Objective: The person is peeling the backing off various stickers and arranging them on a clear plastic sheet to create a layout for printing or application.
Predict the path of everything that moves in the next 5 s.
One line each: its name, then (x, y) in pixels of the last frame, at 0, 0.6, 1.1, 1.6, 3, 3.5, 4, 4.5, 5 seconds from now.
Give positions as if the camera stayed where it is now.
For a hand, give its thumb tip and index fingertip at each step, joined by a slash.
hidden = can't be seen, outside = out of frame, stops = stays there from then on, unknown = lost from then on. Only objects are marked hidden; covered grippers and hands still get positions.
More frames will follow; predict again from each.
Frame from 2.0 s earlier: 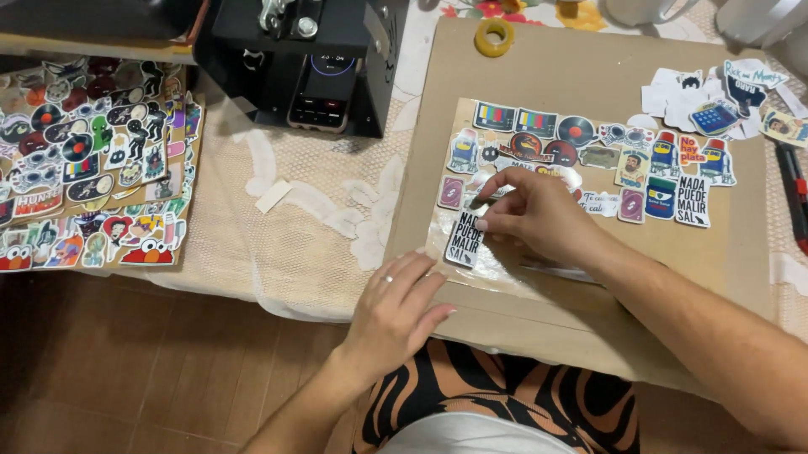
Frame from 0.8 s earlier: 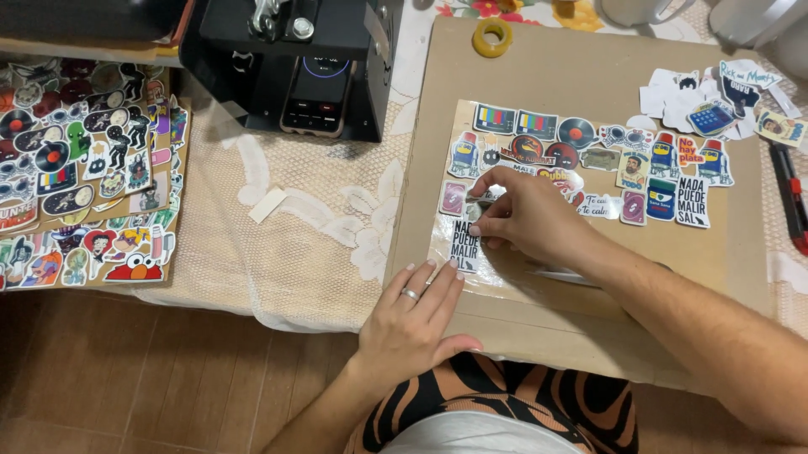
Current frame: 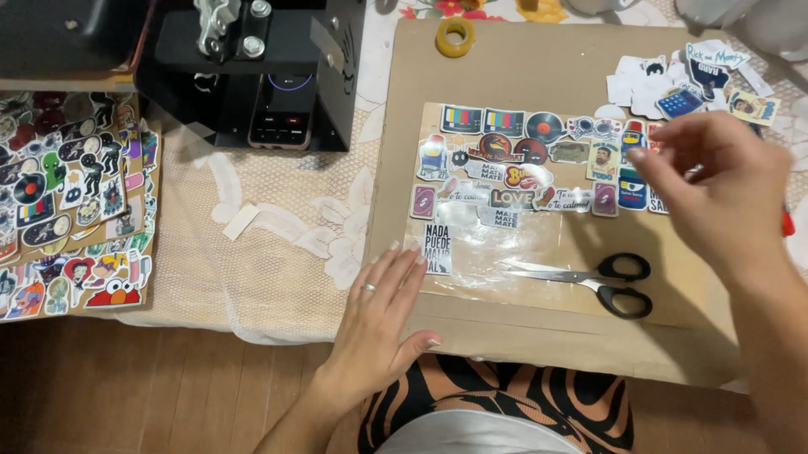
dark RARO portrait sticker: (708, 78) (708, 78) (708, 78) (708, 78) (708, 78) (708, 78) (703, 76) (727, 31) (672, 144)
bunch of white face-down stickers: (635, 86) (635, 86) (635, 86) (635, 86) (641, 49) (615, 55) stops
left hand: (443, 341)/(426, 263) (492, 331)/(461, 233) (497, 324)/(464, 243) (511, 210)/(515, 166) (620, 49)/(619, 36) (701, 67)/(683, 53) (693, 70)/(698, 50) (707, 32)/(706, 26) (652, 152)/(658, 138)
right hand: (626, 154)/(650, 146) (615, 214)/(608, 206) (524, 275)/(517, 264) (532, 265)/(520, 264) (781, 114)/outside (788, 114)/outside (796, 111)/outside (776, 111)/outside (675, 178)/(769, 117)

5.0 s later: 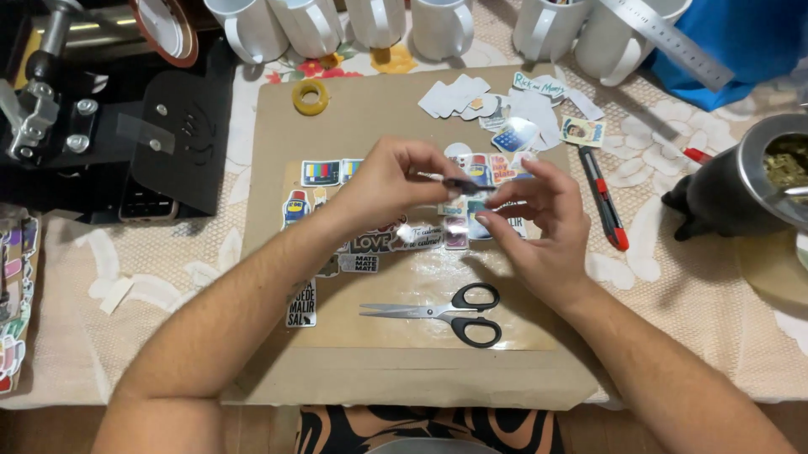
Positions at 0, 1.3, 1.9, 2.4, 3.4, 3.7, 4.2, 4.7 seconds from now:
dark RARO portrait sticker: (467, 185) (431, 310) (422, 306) (424, 293) (325, 292) (312, 295) stops
left hand: (456, 192)/(460, 179) (415, 350)/(417, 336) (405, 336)/(417, 315) (401, 304)/(407, 294) (340, 365)/(303, 327) (349, 372)/(311, 312) (351, 372)/(320, 307) (364, 366)/(329, 297)
right hand: (478, 215)/(534, 156) (436, 350)/(446, 324) (444, 312)/(433, 308) (461, 280)/(452, 271) (334, 281)/(334, 241) (328, 286)/(329, 240) (337, 286)/(323, 241) (418, 319)/(419, 307)

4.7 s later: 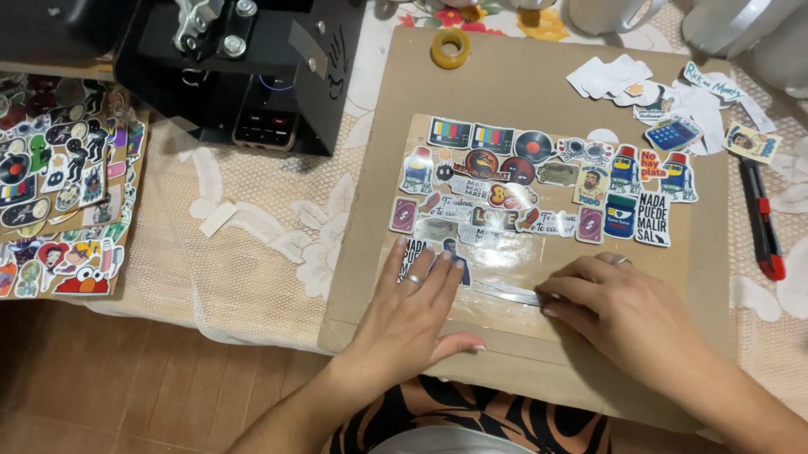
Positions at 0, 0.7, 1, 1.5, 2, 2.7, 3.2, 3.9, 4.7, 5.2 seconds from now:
dark RARO portrait sticker: (449, 265) (463, 278) stops
piece of clear tape: (309, 50) (309, 50) (318, 50) (313, 49) (707, 82) (725, 121) (732, 135) (761, 196) (763, 171) (724, 172)
left hand: (488, 345)/(454, 266) (290, 41)/(272, 42) (296, 37)/(289, 48) (298, 26)/(299, 48) (679, 84)/(671, 64) (711, 126)/(708, 99) (706, 70)/(766, 90) outside (803, 153)/(748, 167) (716, 188)/(784, 57)
right hand: (547, 308)/(544, 295) (535, 231)/(532, 228) (543, 218)/(542, 221) (543, 222)/(542, 223) (768, 76)/(773, 62) (747, 146)/(797, 105) outside (786, 182)/(793, 149) (737, 207)/(802, 130) (756, 197)/(802, 151)

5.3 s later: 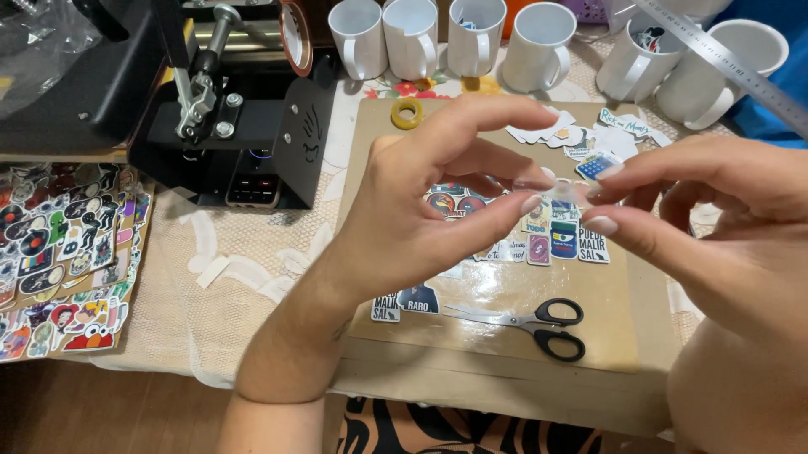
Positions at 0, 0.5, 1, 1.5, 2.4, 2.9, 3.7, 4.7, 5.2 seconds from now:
black-handled scissors: (528, 323) (528, 323) (528, 323) (528, 323) (528, 323) (528, 323) (528, 323) (531, 325) (580, 321)
piece of clear tape: (562, 193) (555, 189) (572, 195) (575, 187) (574, 207) (578, 205) (577, 180) (492, 243) (491, 249)
left hand: (537, 203)/(545, 125) (528, 189)/(546, 161) (537, 202)/(553, 179) (527, 195)/(563, 168) (570, 220)/(580, 169) (569, 241)/(574, 195) (554, 189)/(558, 170) (482, 244)/(486, 238) (476, 250)/(480, 243)
right hand: (589, 213)/(605, 181) (587, 201)/(591, 185) (620, 204)/(616, 186) (604, 207)/(607, 195) (605, 217)/(614, 193) (597, 222)/(609, 188) (606, 198)/(627, 161) (568, 350)/(544, 313) (587, 361)/(584, 326)

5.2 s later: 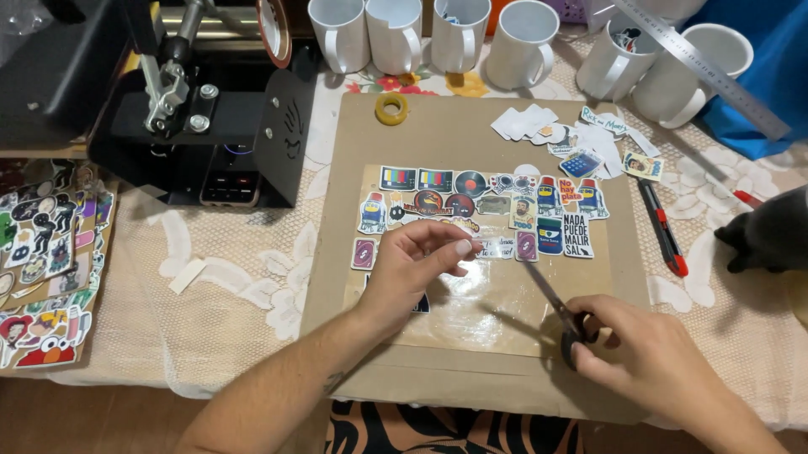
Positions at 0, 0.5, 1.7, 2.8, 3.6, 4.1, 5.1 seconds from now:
black-handled scissors: (564, 315) (503, 328) (529, 345) (509, 335) (500, 335) (531, 350) (528, 345)
left hand: (468, 248)/(471, 240) (462, 259)/(458, 251) (441, 243)/(465, 212) (463, 263)/(474, 247) (467, 262)/(476, 253) (457, 252)/(462, 190) (462, 262)/(476, 224)
right hand: (572, 353)/(568, 319) (472, 359)/(496, 339) (583, 379)/(533, 395) (475, 364)/(493, 344) (467, 365)/(488, 347) (585, 394)/(524, 400) (522, 399)/(503, 386)

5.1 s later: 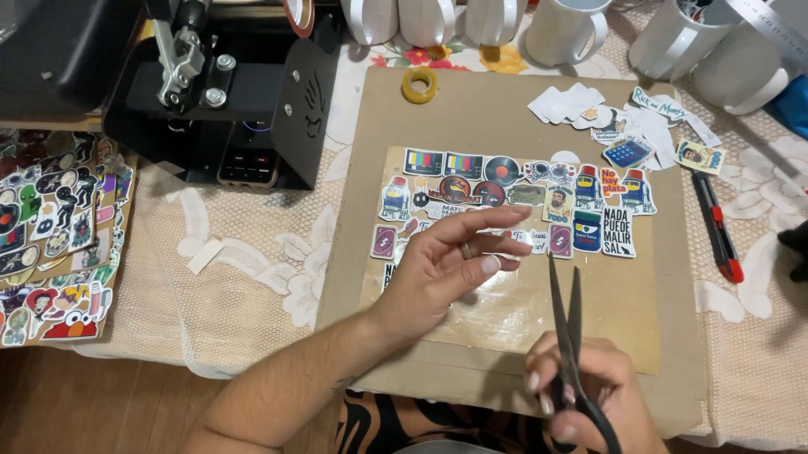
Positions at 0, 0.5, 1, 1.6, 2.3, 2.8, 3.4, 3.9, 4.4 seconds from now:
black-handled scissors: (569, 359) (548, 350) (551, 352) (552, 347) (559, 355) (549, 358) (533, 352) (525, 342) (525, 339)
piece of clear tape: (518, 250) (528, 250) (530, 250) (516, 237) (502, 241) (508, 250) (521, 262) (518, 261) (511, 253)
left hand: (497, 262)/(515, 219) (486, 277)/(534, 242) (487, 288)/(534, 246) (485, 271)/(509, 198) (484, 242)/(490, 237) (501, 258)/(506, 234) (506, 267)/(512, 256) (508, 269)/(514, 257) (503, 262)/(510, 253)
right hand: (560, 421)/(535, 398) (512, 396)/(526, 374) (511, 391)/(530, 371) (510, 377)/(532, 365) (513, 379)/(534, 368) (505, 383)/(525, 368) (490, 382)/(511, 359) (485, 372)/(507, 349) (491, 368)/(512, 349)

